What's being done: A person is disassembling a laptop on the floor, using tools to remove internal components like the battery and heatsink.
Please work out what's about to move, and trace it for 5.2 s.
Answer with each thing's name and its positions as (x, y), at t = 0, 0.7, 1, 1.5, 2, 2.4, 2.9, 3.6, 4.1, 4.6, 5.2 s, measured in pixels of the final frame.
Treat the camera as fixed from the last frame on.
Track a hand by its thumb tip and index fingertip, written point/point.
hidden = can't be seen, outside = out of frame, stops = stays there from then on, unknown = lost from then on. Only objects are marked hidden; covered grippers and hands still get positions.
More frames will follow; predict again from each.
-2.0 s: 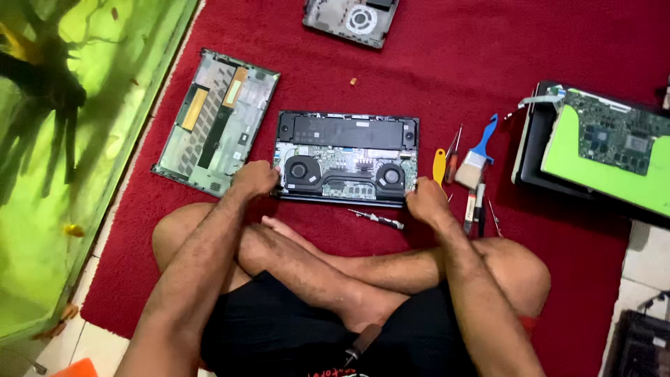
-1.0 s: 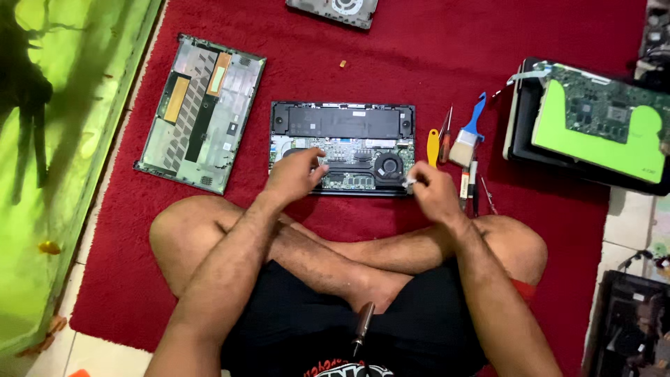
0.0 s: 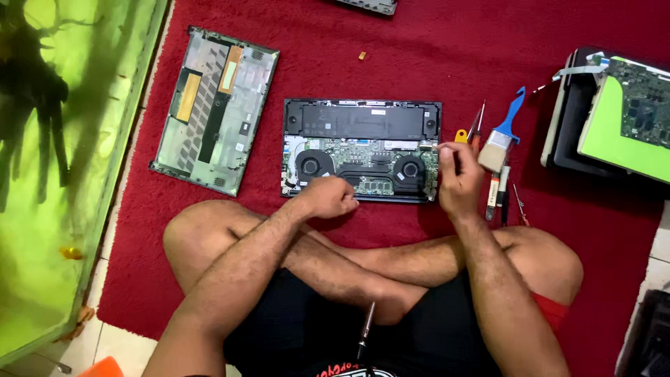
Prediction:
black and silver precision screwdriver: (444, 148) (427, 158) (425, 157) (422, 160) (422, 160) (421, 161) (426, 158) (429, 156) (448, 155) (449, 150) (438, 125)
left hand: (356, 205)/(343, 207) (353, 179)/(342, 183) (349, 178)/(345, 180) (349, 177)/(346, 178) (348, 177)/(346, 178) (350, 178)/(347, 178) (350, 177)/(346, 178) (350, 178)/(347, 179) (351, 179)/(347, 178) (354, 180)/(352, 180) (354, 181)/(354, 181)
right hand: (446, 145)/(437, 147) (424, 156)/(420, 164) (422, 158)/(421, 170) (420, 157)/(419, 166) (419, 158)/(417, 167) (417, 159)/(416, 167) (424, 158)/(421, 161) (427, 158)/(424, 176) (450, 149)/(441, 170) (449, 146)/(440, 147) (444, 147)/(438, 112)

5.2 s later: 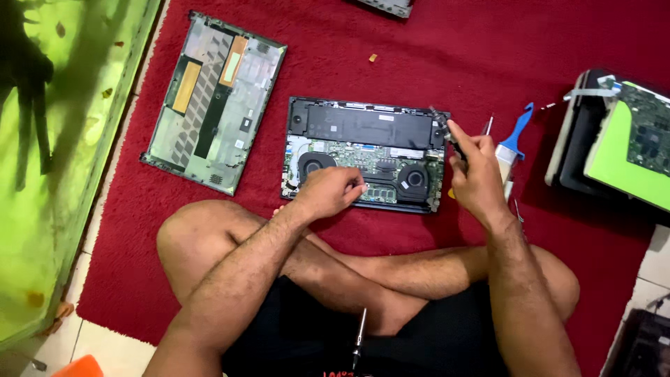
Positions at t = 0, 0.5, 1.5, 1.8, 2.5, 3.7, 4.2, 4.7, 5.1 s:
black and silver precision screwdriver: (450, 136) (432, 135) (355, 141) (346, 138) (351, 136) (347, 121) (340, 130) (331, 135) (339, 137)
left hand: (361, 188)/(360, 188) (364, 192)/(362, 191) (367, 212)/(360, 212) (366, 211)/(359, 211) (367, 210)/(361, 209) (363, 206)/(359, 204) (364, 205)/(360, 205) (367, 208)/(354, 206) (368, 207)/(353, 204)
right hand: (455, 159)/(453, 124) (428, 132)/(437, 124) (350, 147)/(348, 140) (354, 143)/(344, 148) (347, 148)/(353, 140) (339, 123)/(350, 110) (335, 135)/(336, 128) (339, 136)/(334, 139) (349, 136)/(351, 139)

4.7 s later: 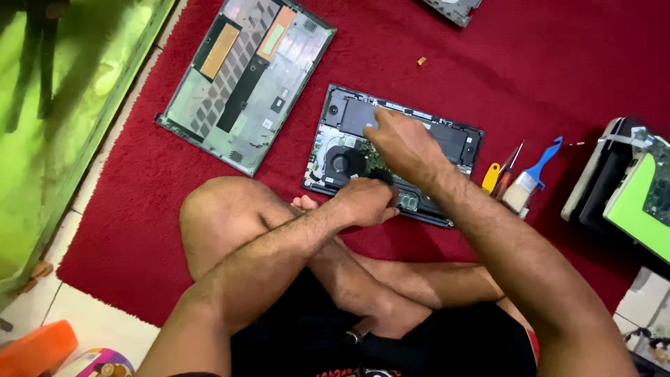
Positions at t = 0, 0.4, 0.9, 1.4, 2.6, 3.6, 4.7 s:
black and silver precision screwdriver: (373, 133) (378, 136) (402, 130) (421, 221) (571, 241) (524, 215) (426, 203)
left hand: (397, 213)/(380, 208) (397, 213)/(380, 206) (392, 192)/(386, 190) (424, 191)/(429, 176) (498, 225)/(497, 224) (452, 209)/(457, 198) (404, 177)/(396, 169)
right hand: (382, 135)/(374, 138) (389, 137)/(389, 140) (402, 129)/(408, 127) (416, 227)/(419, 206) (599, 221)/(594, 220) (516, 220)/(538, 199) (426, 211)/(428, 195)

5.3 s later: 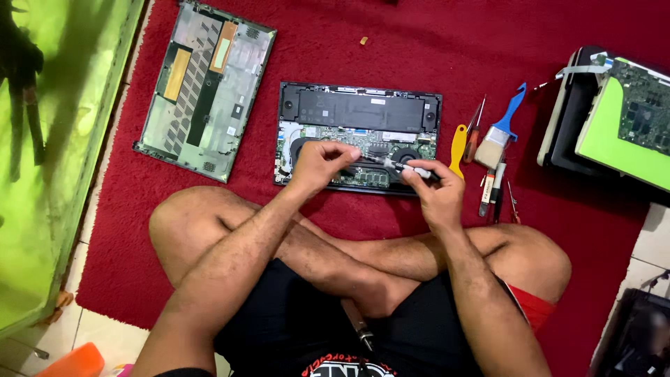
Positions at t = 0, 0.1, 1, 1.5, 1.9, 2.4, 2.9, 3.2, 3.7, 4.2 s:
black and silver precision screwdriver: (402, 168) (409, 162) (393, 131) (377, 123) (374, 120) (381, 122) (380, 120) (389, 122) (430, 120) (452, 126)
left hand: (359, 153)/(358, 148) (363, 151)/(362, 142) (366, 180)/(367, 169) (364, 177)/(366, 169) (361, 173)/(365, 168) (359, 172)/(363, 168) (357, 167)/(361, 162) (352, 161)/(357, 151) (350, 146)/(354, 148) (354, 156)/(356, 152)
right hand: (404, 172)/(410, 163) (410, 165)/(412, 157) (394, 128)/(397, 126) (385, 117)/(387, 116) (385, 127)/(367, 116) (380, 131)/(384, 114) (379, 124)/(378, 116) (393, 129)/(392, 120) (436, 118)/(440, 114) (451, 125)/(455, 122)

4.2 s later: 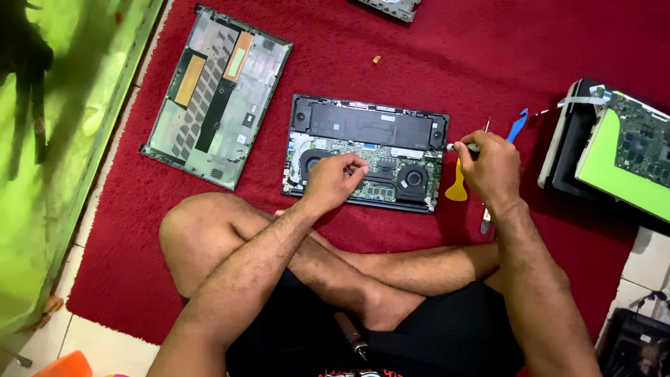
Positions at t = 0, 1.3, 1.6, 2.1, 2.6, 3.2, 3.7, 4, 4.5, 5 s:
black and silver precision screwdriver: (459, 147) (444, 140) (444, 140) (442, 141) (446, 140) (450, 143) (433, 163) (418, 157) (429, 173) (427, 171)
left hand: (364, 170)/(366, 167) (376, 208)/(378, 209) (377, 200)/(369, 205) (378, 203)/(369, 209) (377, 200)/(363, 208) (372, 190)/(374, 192) (374, 170)/(380, 161) (365, 159)/(370, 157) (209, 101)/(215, 104) (254, 119)/(254, 114)
right hand: (458, 145)/(461, 143) (444, 154)/(445, 130) (446, 134)/(455, 137) (449, 142)/(450, 136) (451, 145)/(451, 137) (450, 146)/(451, 139) (432, 170)/(432, 156) (422, 159)/(428, 146) (419, 172)/(424, 166) (418, 171)/(423, 166)

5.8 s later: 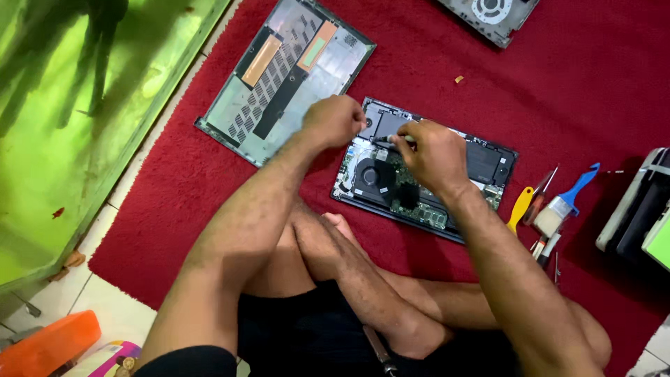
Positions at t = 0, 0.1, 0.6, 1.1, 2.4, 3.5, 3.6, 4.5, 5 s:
black and silver precision screwdriver: (396, 139) (394, 138) (377, 140) (370, 133) (372, 132) (389, 133) (388, 133) (375, 131) (391, 119)
left hand: (364, 127)/(363, 127) (369, 134)/(366, 133) (359, 118)/(359, 118) (345, 104)/(348, 100) (360, 133)/(365, 135) (358, 130)/(369, 133) (358, 130)/(368, 132) (355, 117)/(361, 116) (368, 135)/(373, 130)
right hand: (395, 137)/(399, 135) (394, 139)/(396, 135) (378, 138)/(392, 137) (375, 149)/(371, 121) (388, 145)/(371, 124) (391, 133)/(394, 132) (391, 133)/(395, 132) (377, 133)/(379, 123) (394, 124)/(394, 117)

